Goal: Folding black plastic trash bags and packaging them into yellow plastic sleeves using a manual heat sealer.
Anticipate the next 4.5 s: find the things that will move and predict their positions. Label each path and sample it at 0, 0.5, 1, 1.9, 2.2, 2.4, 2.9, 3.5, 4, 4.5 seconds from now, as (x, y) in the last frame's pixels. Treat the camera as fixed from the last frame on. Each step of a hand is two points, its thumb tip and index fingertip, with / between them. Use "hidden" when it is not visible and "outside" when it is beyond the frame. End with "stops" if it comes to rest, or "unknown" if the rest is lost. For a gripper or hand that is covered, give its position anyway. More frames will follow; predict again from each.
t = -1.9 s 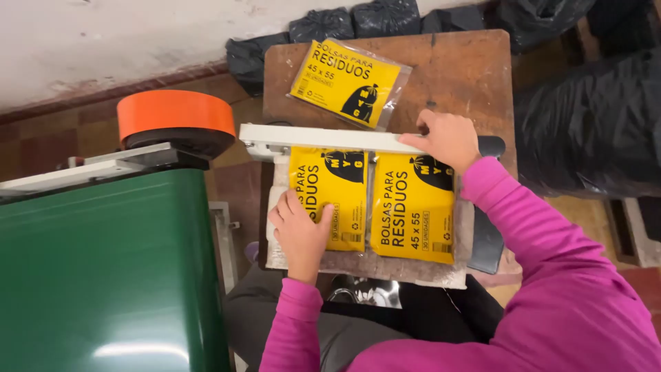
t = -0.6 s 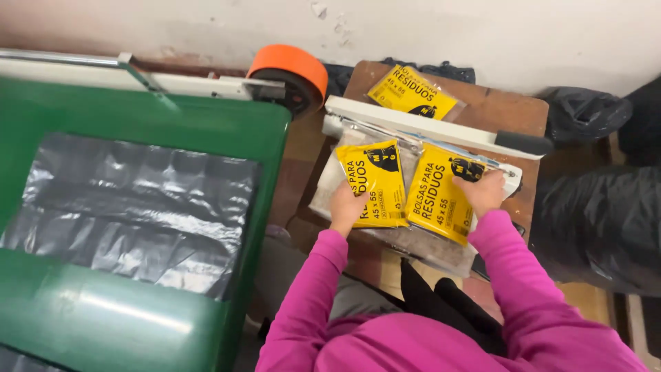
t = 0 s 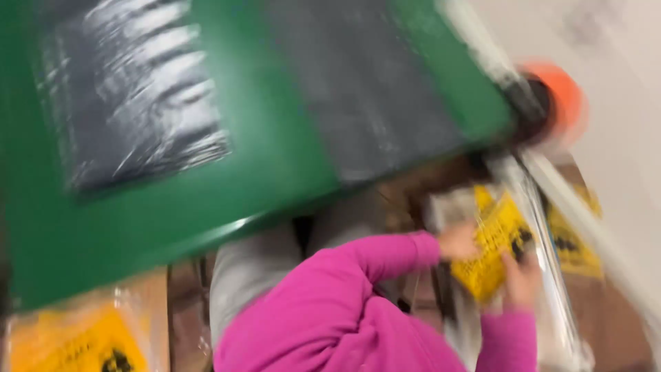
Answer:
yellow trash bag pack: (483, 205) (164, 237) outside hidden hidden hidden hidden hidden hidden hidden
yellow trash bag pack: (496, 248) (237, 267) outside hidden hidden hidden hidden hidden hidden hidden
stack of black trash bags: (134, 88) (134, 88) (134, 88) (103, 121) (122, 124) (113, 126) (163, 130) (132, 152) (148, 179) (142, 186)
left hand: (482, 248)/(486, 234) (163, 329)/(172, 285) outside (175, 217)/(153, 191) (87, 229)/(80, 215) (59, 200)/(52, 198) (66, 145)/(68, 148) (59, 147)/(56, 154) (137, 170)/(118, 143) (116, 246)/(107, 240)
right hand: (499, 251)/(511, 229) (230, 273)/(219, 239) outside (180, 141)/(189, 166) (215, 168)/(224, 175) (242, 153)/(249, 175) (171, 57)/(175, 32) (137, 96)/(127, 90) (109, 167)/(110, 143) (140, 233)/(135, 198)

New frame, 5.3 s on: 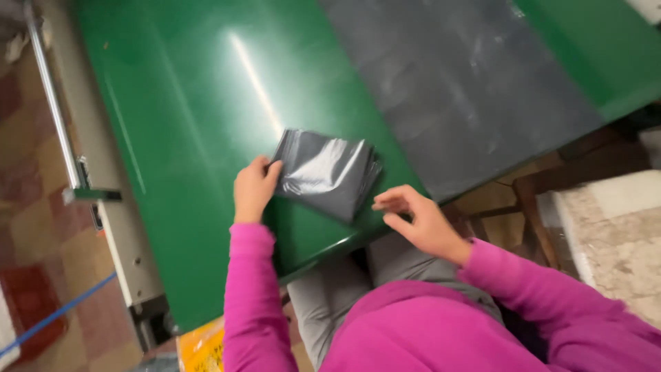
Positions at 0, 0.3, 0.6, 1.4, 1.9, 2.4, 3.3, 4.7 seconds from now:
stack of black trash bags: (325, 174) (297, 142) stops
stack of black trash bags: (460, 88) (450, 26) (423, 16) (363, 40) (373, 18) (423, 29) (494, 43) hidden
yellow printed plastic sleeve: (205, 349) (205, 349) (205, 349) (205, 349) (205, 349) (205, 349) (205, 349) (203, 325)
left hand: (278, 162)/(268, 164) (437, 190)/(435, 142) (431, 151)/(428, 141) (341, 82)/(339, 85) (347, 87)/(335, 89) (356, 74)/(347, 68) (443, 13)/(443, 42) (228, 306)/(226, 308)
right hand: (387, 218)/(382, 200) (473, 168)/(461, 119) (544, 113)/(520, 86) outside outside (517, 39)/(495, 35) (537, 78)/(538, 84) unknown

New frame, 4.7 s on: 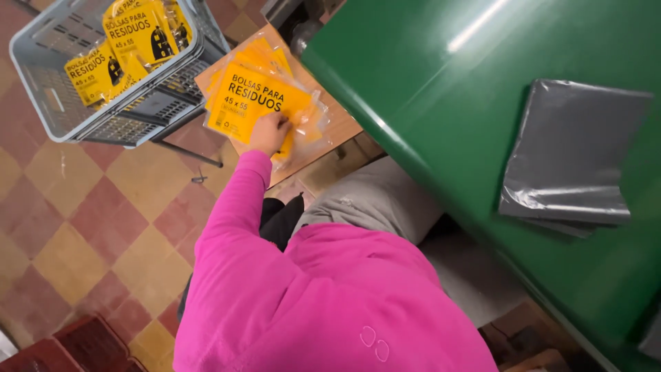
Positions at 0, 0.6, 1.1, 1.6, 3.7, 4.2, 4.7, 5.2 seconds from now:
stack of black trash bags: hidden (644, 349) (638, 369) (617, 311) hidden hidden outside hidden
yellow printed plastic sleeve: (260, 106) (605, 108) outside outside hidden hidden outside (645, 338)
left hand: (290, 122)/(285, 121) (595, 179)/(590, 175) outside outside outside outside outside outside

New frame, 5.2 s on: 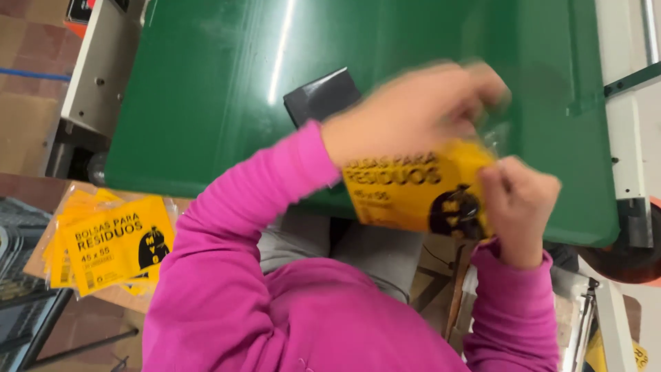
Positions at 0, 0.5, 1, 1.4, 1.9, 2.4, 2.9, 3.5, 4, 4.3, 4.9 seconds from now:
stack of black trash bags: (322, 100) (343, 143) (349, 150) (359, 150) (360, 149) (363, 189) (391, 243) (342, 219) (356, 202) (373, 147) (447, 223)
yellow printed plastic sleeve: (418, 191) (474, 176) (481, 199) stops
yellow printed plastic sleeve: (119, 243) (119, 243) (119, 243) (88, 232) (96, 230) (33, 184) (315, 120) (340, 119) (340, 150) (361, 157) (424, 249)
left hand: (466, 128)/(492, 97) (332, 106)/(329, 85) (246, 185)/(235, 189) (146, 220)/(131, 222) (138, 217)/(133, 217) (69, 193)/(76, 190) (337, 175)/(331, 164) (363, 170)/(363, 161) (338, 145)/(367, 120) (342, 152)/(363, 137) (391, 199)/(412, 185)
right hand: (485, 164)/(491, 180) (458, 141)/(470, 137) (375, 134)/(376, 130) (394, 141)/(393, 133) (393, 139)/(396, 144) (389, 183)/(394, 189) (418, 239)/(412, 226) (355, 211)/(355, 190) (362, 180)/(366, 162) (402, 155)/(412, 143) (457, 252)/(475, 233)

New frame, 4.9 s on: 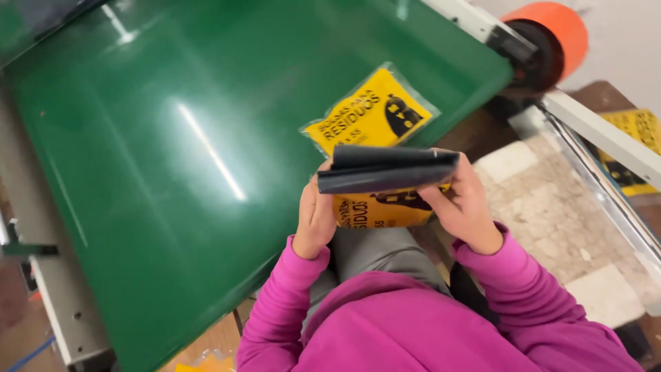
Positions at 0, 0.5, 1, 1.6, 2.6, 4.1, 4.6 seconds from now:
white heat sealer arm: (625, 147) (625, 147) (625, 147) (625, 147) (625, 147) outside outside
stack of black trash bags: (387, 170) (460, 242) (541, 290) hidden hidden hidden hidden
yellow printed plastic sleeve: (370, 116) (370, 116) (354, 125) (551, 242) (533, 225) (572, 224) (572, 224)
yellow printed plastic sleeve: (382, 207) (474, 245) (568, 304) (621, 325) (638, 304) (626, 306) (628, 312)
left hand: (328, 181)/(341, 156) (418, 211)/(417, 201) (378, 70)/(372, 69) (578, 185)/(577, 182) (570, 171)/(552, 168) (588, 327)/(633, 306) (605, 323)/(641, 309)
right hand: (420, 186)/(423, 160) (512, 273)/(523, 269) (569, 326)/(590, 324) outside (594, 266)/(630, 254) outside outside

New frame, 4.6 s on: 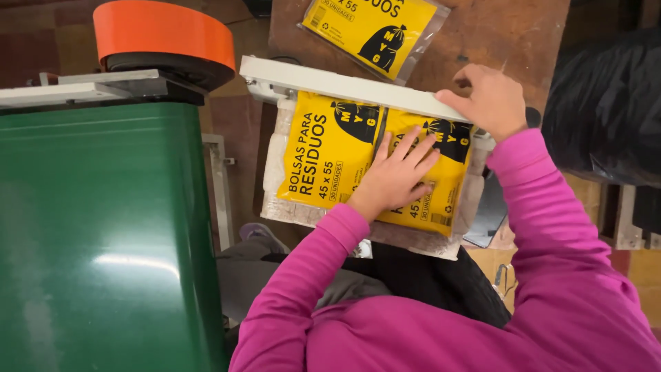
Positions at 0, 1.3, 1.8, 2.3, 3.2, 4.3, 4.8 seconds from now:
white heat sealer arm: (387, 95) (409, 80) (415, 79) (415, 79) (409, 83) (418, 48) (418, 48)
yellow printed plastic sleeve: (330, 150) (344, 136) (346, 141) (346, 141) (353, 143) (360, 132) (299, 194)
yellow printed plastic sleeve: (423, 174) (436, 164) (445, 162) (439, 160) (440, 161) (449, 133) (418, 172)
left hand: (429, 188)/(435, 152) (388, 163)/(337, 131) (438, 215)/(436, 174) (415, 237)/(425, 216) (340, 153)/(295, 132) (336, 144)/(319, 142) (295, 227)/(278, 215)
right hand: (441, 94)/(460, 82) (471, 87)/(484, 78) (472, 87)/(487, 75) (472, 88)/(487, 77) (471, 87)/(489, 79) (480, 126)/(499, 116) (441, 172)/(425, 145)

